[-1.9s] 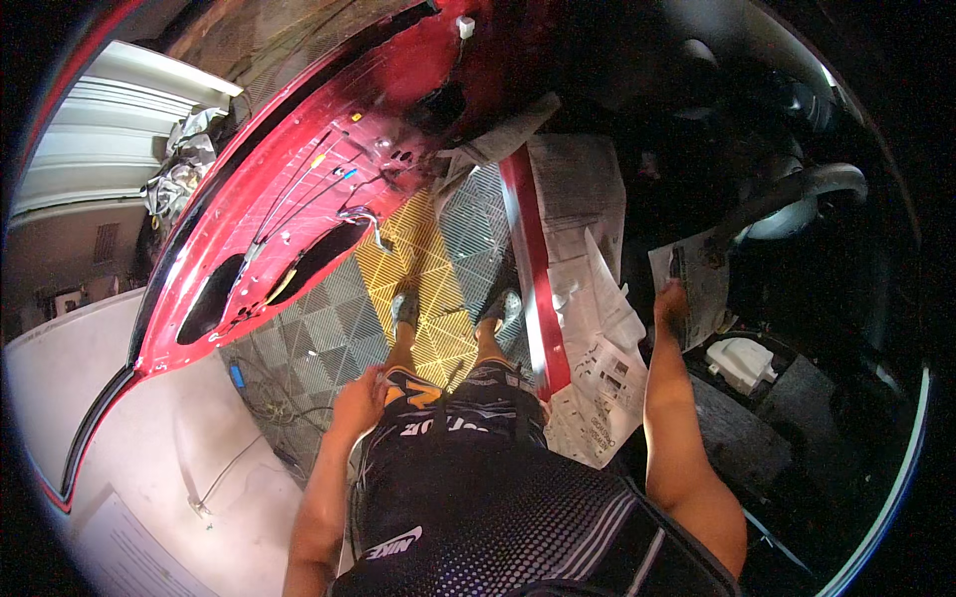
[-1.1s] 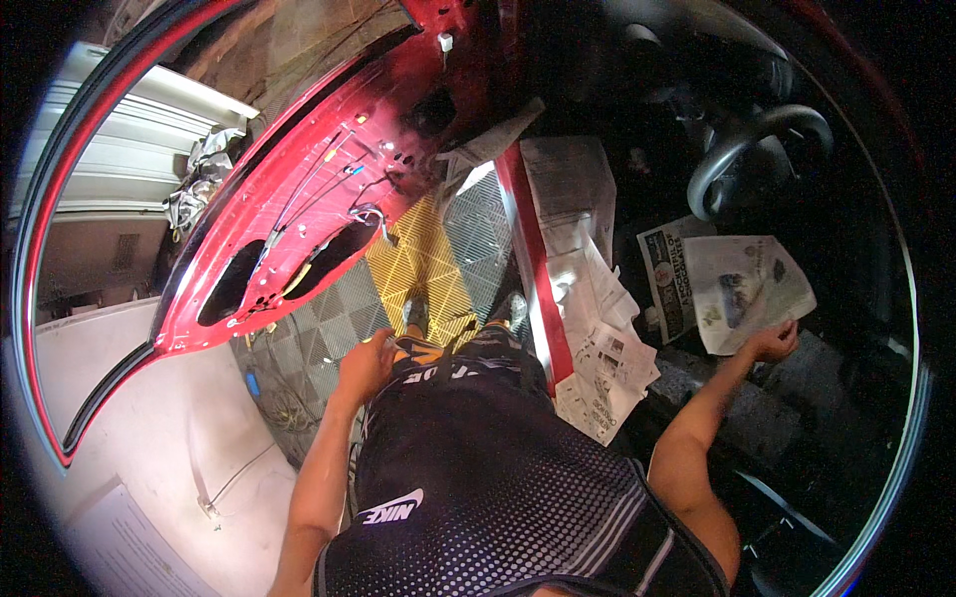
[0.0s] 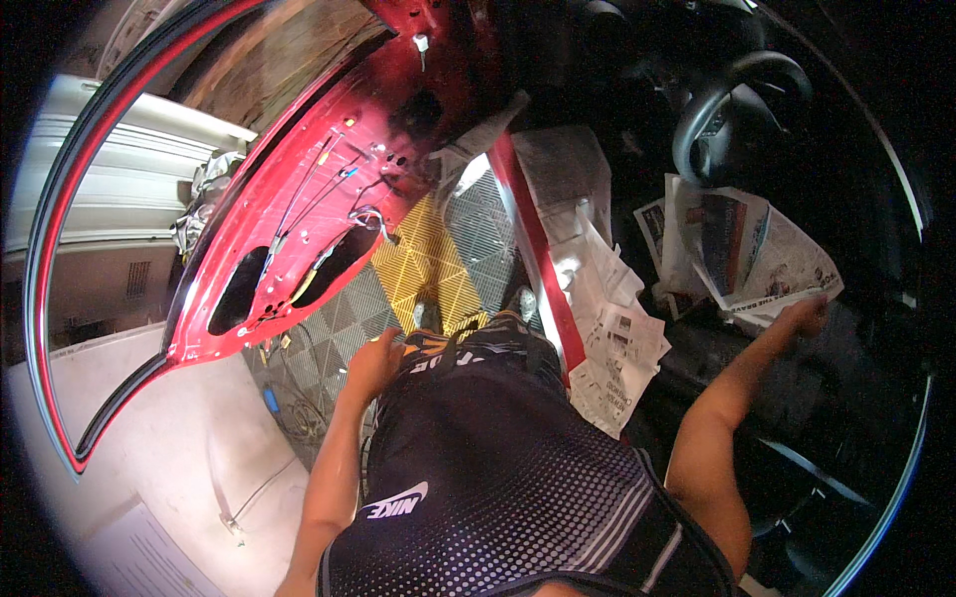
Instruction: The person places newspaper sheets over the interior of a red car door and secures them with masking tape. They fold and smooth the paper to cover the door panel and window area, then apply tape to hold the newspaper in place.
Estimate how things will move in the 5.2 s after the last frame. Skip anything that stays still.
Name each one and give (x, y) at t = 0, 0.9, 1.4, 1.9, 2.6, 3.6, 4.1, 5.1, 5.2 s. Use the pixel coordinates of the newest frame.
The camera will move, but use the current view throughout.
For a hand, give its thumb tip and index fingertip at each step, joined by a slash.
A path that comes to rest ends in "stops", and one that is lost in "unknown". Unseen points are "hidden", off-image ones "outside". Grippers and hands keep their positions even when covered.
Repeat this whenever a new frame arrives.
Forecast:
roll of masking tape: hidden (572, 263) (664, 206) (503, 246) (300, 310) (210, 364) (180, 349) (201, 363) (214, 370)
newspaper sheet with large blue portrait ad: hidden hidden hidden (604, 197) (387, 312) (266, 389) (248, 417) (267, 436) (269, 437)
newspaper sheet with blue and orange birthday ad: (754, 251) (766, 269) (771, 296) (619, 311) hidden (355, 445) (309, 523) (300, 492) (302, 500)
left hand: (402, 349)/(396, 332) (586, 324)/(611, 303) (708, 284)/(712, 209) (530, 209)/(535, 200) (299, 323)/(316, 311) (242, 381)/(234, 353) (223, 377)/(220, 357) (267, 433)/(234, 359) (311, 437)/(248, 370)
right hand: (820, 290)/(818, 293) (842, 294)/(841, 297) (867, 317)/(870, 302) (683, 385)/(804, 347) (454, 327)/(446, 323) (260, 268)/(247, 229) (222, 379)/(222, 353) (278, 394)/(284, 378) (285, 395)/(295, 382)

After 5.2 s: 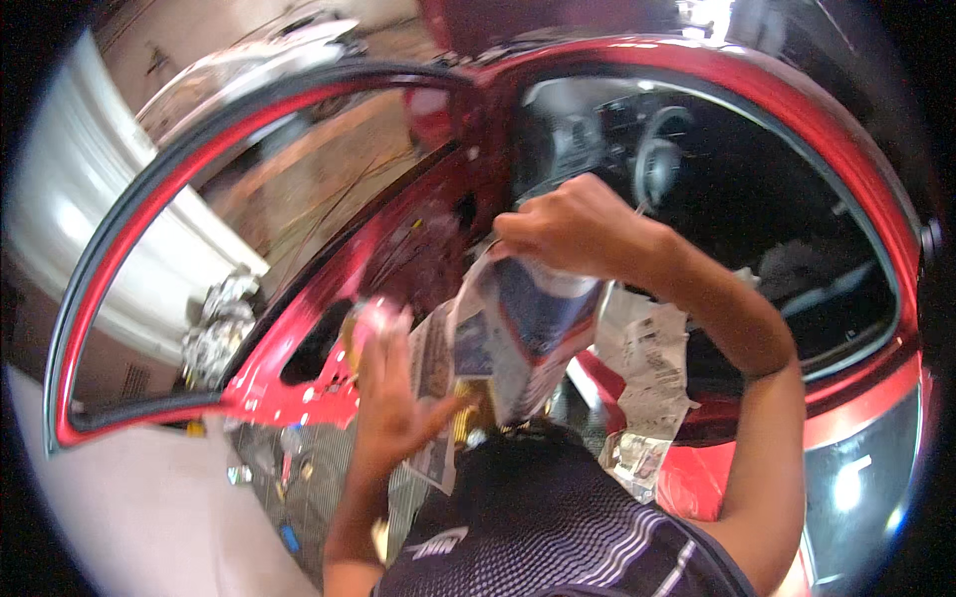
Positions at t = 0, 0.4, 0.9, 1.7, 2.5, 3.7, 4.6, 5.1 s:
roll of masking tape: (363, 327) (300, 377) hidden hidden (326, 514) (490, 301) (897, 321) (884, 333)
newspaper sheet with large blue portrait ad: (448, 358) (451, 342) (375, 344) (369, 408) (381, 494) (531, 347) (837, 447) (832, 447)
newspaper sheet with blue and orange birthday ad: (541, 321) (597, 313) (598, 306) (632, 328) (711, 281) (705, 268) stops
left hand: (467, 391)/(408, 320) (324, 397)/(325, 391) (254, 357)/(262, 347) (303, 463)/(303, 460) (310, 516)/(318, 522) (480, 341)/(487, 324) (887, 355)/(881, 343) (878, 370)/(880, 370)
right hand: (506, 257)/(521, 237) (548, 270)/(564, 233) (581, 253)/(598, 240) (683, 238)/(682, 246) (770, 275)/(775, 278) (548, 361)/(550, 335) unknown

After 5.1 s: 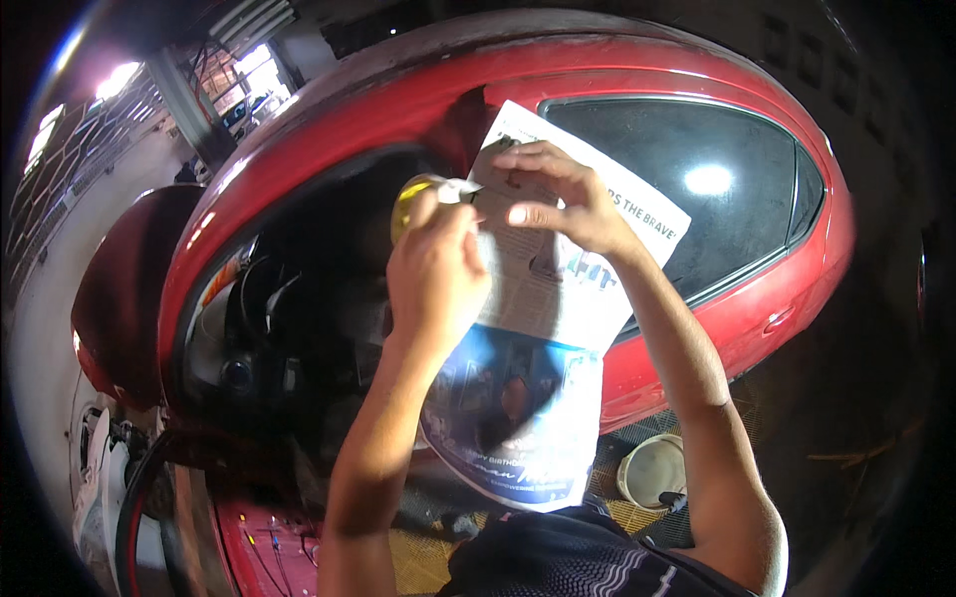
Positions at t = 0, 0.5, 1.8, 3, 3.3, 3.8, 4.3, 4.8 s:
roll of masking tape: (420, 203) (525, 223) (482, 231) (416, 363) (367, 466) hidden hidden hidden
newspaper sheet with large blue portrait ad: (538, 321) (534, 289) (539, 298) (565, 303) (553, 304) (575, 297) (563, 313) (546, 325)
left hand: (468, 218)/(472, 213) (556, 278)/(552, 211) (488, 176)/(486, 188) (427, 390)/(416, 357) (381, 474)/(376, 458) (393, 491)/(392, 485) (394, 465)/(397, 465) (390, 447)/(394, 450)
right hand: (512, 205)/(499, 164) (523, 165)/(519, 167) (523, 124)/(524, 117) (537, 194)/(517, 153) (520, 217)/(509, 181) (446, 378)/(436, 375) (428, 426)/(422, 417) (416, 444)/(407, 437)

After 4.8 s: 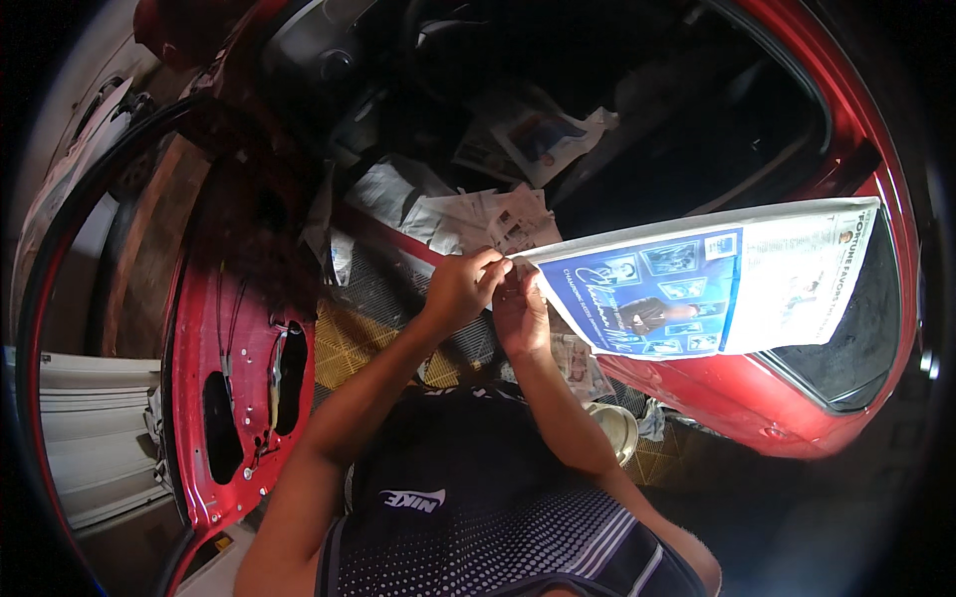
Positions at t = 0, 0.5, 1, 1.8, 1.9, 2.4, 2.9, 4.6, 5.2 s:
roll of masking tape: hidden hidden hidden hidden hidden (515, 161) outside outside hidden
newspaper sheet with large blue portrait ad: (714, 284) (723, 280) (719, 280) (719, 274) (716, 272) (740, 273) (740, 273) (596, 347) (398, 366)
left hand: (505, 265)/(499, 269) (500, 266)/(497, 257) (507, 269)/(509, 263) (495, 264)/(501, 268) (489, 262)/(496, 265) (521, 158)/(512, 112) outside (434, 432)/(425, 424) (304, 430)/(292, 430)
right hand: (534, 281)/(521, 264) (523, 272)/(518, 263) (517, 274)/(519, 267) (507, 270)/(506, 266) (510, 269)/(510, 264) (494, 287)/(482, 277) (497, 327)/(486, 323) (797, 225)/(803, 200) (366, 254)/(365, 256)

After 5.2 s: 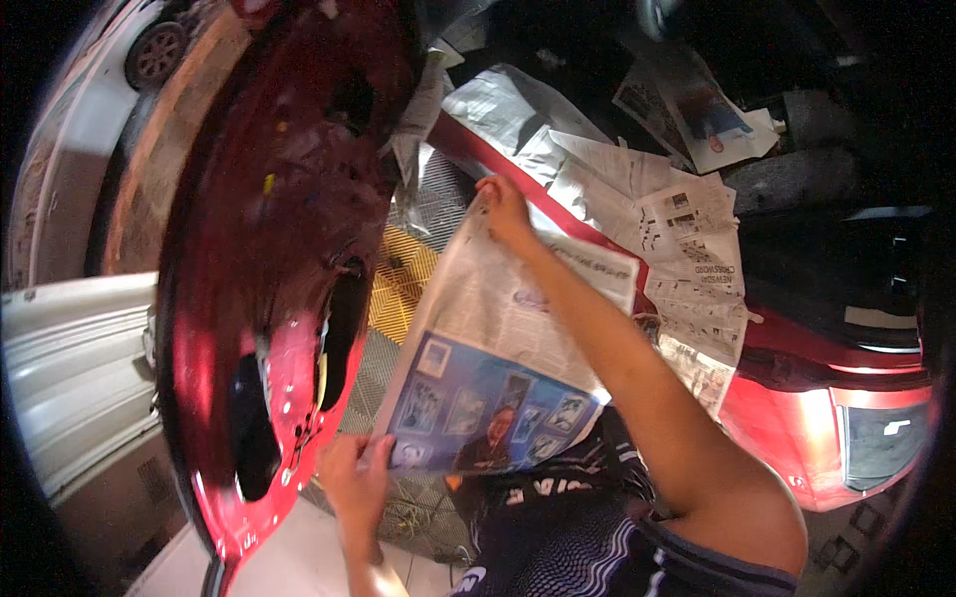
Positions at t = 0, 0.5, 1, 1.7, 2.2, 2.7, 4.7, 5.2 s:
newspaper sheet with large blue portrait ad: (500, 343) (442, 341) (407, 314) (378, 287) (343, 284) (341, 279) (350, 267) (336, 241)
left hand: (384, 445)/(368, 446) (416, 330)/(412, 324) (426, 289)/(423, 285) (407, 230)/(405, 227) (316, 181)/(312, 168) (303, 179)/(305, 163) (385, 179)/(387, 168) (361, 130)/(365, 115)
right hand: (486, 186)/(481, 187) (455, 215)/(453, 214) (438, 210)/(437, 203) (423, 205)/(419, 199) (379, 190)/(378, 186) (382, 193)/(386, 189) (362, 225)/(377, 196) (363, 222)/(382, 190)

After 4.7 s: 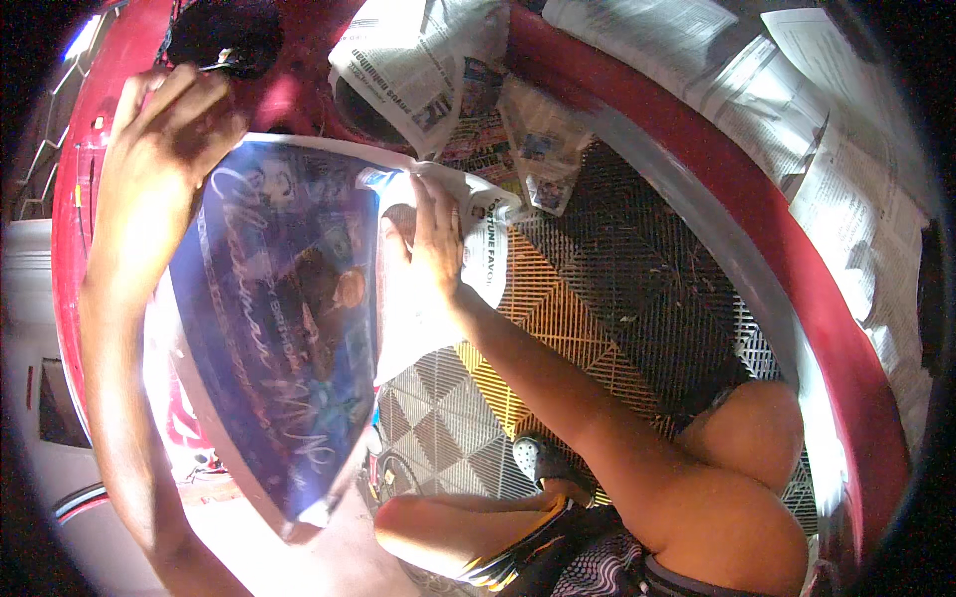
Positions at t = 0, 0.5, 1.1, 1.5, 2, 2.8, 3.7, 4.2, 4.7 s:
newspaper sheet with large blue portrait ad: (329, 291) (313, 246) (328, 228) (361, 213) (331, 227) (326, 220) (344, 218) (335, 215) (306, 221)
left hand: (216, 141)/(223, 118) (234, 63)/(255, 36) (245, 44)/(256, 19) (277, 32)/outside outside (289, 203)/(264, 148) (293, 209)/(243, 147) (293, 201)/(246, 139) (259, 208)/(220, 170)
right hand: (390, 224)/(417, 176) (380, 219)/(416, 164) (383, 227)/(396, 175) (397, 208)/(398, 167) (332, 288)/(326, 229) (383, 207)/(424, 163) (395, 175)/(448, 140) (391, 177)/(442, 146) (363, 236)/(391, 186)

